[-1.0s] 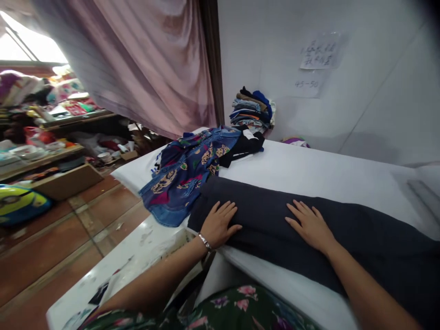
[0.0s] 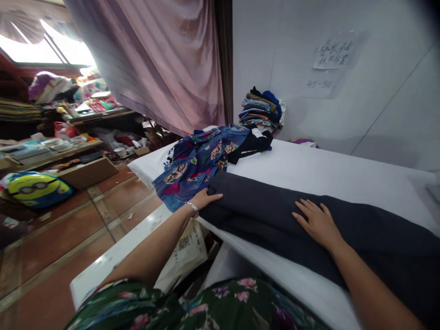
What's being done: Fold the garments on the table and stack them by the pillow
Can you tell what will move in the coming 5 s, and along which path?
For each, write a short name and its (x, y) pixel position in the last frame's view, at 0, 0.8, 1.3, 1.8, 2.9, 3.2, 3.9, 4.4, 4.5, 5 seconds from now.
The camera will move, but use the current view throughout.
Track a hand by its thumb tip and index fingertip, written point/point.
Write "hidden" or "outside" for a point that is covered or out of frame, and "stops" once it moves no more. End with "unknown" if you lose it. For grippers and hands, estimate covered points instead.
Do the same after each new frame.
dark grey garment: (316, 227) (318, 232) (319, 233) (312, 233) (365, 231) (363, 236) (360, 246) (356, 244) stops
right hand: (295, 214)/(294, 204) (295, 217)/(292, 205) (294, 217)/(292, 205) (288, 220)/(287, 206) (340, 216)/(332, 204) unknown

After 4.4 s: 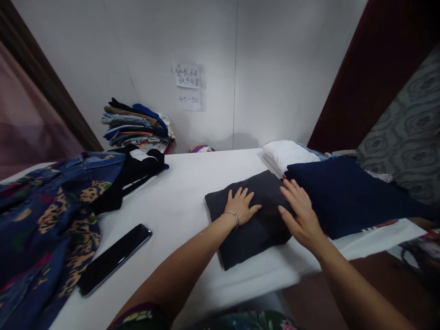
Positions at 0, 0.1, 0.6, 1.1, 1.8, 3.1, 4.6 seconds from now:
dark grey garment: (253, 220) (254, 220) (254, 215) (253, 217) (251, 217) (244, 210) (231, 212)
left hand: (260, 203)/(253, 192) (251, 195)/(245, 189) (228, 180)/(223, 190) (226, 187)/(223, 194) unknown
right hand: (283, 208)/(281, 189) (274, 205)/(272, 191) (281, 193)/(281, 187) (276, 190)/(279, 186) (266, 175)/(268, 177) (264, 186)/(271, 182) (264, 234)/(255, 216)

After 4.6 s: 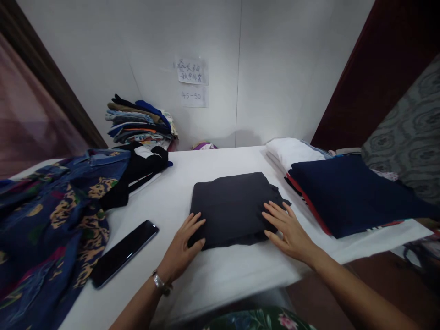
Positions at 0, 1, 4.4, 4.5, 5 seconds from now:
dark grey garment: (236, 209) (229, 213) (242, 178) (257, 164) (323, 124)
left hand: (202, 237)/(207, 219) (208, 194)/(198, 190) (213, 173)/(216, 174) (226, 161)/(229, 160) (292, 126)/(286, 128)
right hand: (268, 231)/(260, 214) (256, 194)/(261, 185) (291, 168)/(290, 163) (305, 156)/(304, 152) (354, 129)/(350, 129)

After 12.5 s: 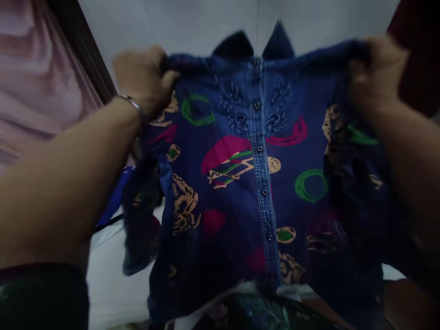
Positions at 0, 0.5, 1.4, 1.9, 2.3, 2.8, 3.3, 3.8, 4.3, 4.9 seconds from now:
patterned blue denim shirt: (258, 179) (250, 220) (252, 221) (251, 219) (248, 219) stops
left hand: (175, 73)/(158, 64) (226, 194)/(225, 187) (198, 216)/(197, 224) (200, 196)/(188, 201) (181, 174)/(178, 176) (213, 201)/(211, 203) (203, 207)/(199, 207) (189, 223)/(185, 219) (245, 211)/(245, 211) (261, 221)/(259, 224)
right hand: (358, 65)/(340, 87) (259, 194)/(255, 186) (275, 222)/(272, 214) (275, 223)/(272, 215) (273, 223)/(270, 215) (271, 223)/(269, 213) (296, 211)/(293, 203) (310, 217)/(308, 203) (282, 215)/(276, 199) (270, 231)/(267, 218)

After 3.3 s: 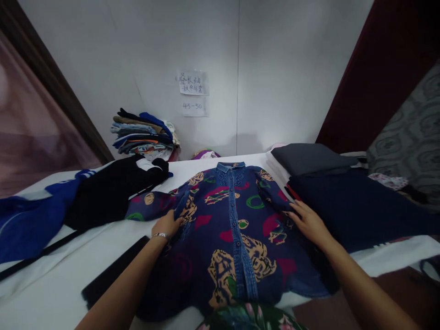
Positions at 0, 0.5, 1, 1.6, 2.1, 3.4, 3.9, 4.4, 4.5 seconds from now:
patterned blue denim shirt: (232, 227) (233, 229) (234, 230) (234, 227) (233, 228) (233, 231) (227, 228) (216, 230) (215, 231)
left hand: (182, 218)/(176, 218) (162, 243)/(158, 236) (231, 223)/(232, 222) (250, 232)/(249, 235) (252, 241)/(248, 233) (247, 152)/(248, 156) (210, 122)/(214, 127) (177, 170)/(182, 171) (174, 173)/(179, 173)
right hand: (289, 216)/(285, 206) (303, 221)/(300, 205) (275, 227)/(268, 206) (262, 244)/(257, 226) (260, 239)/(257, 222) (308, 247)/(307, 235) (251, 256)/(243, 241) (245, 229)/(237, 219) (239, 233)/(235, 217)

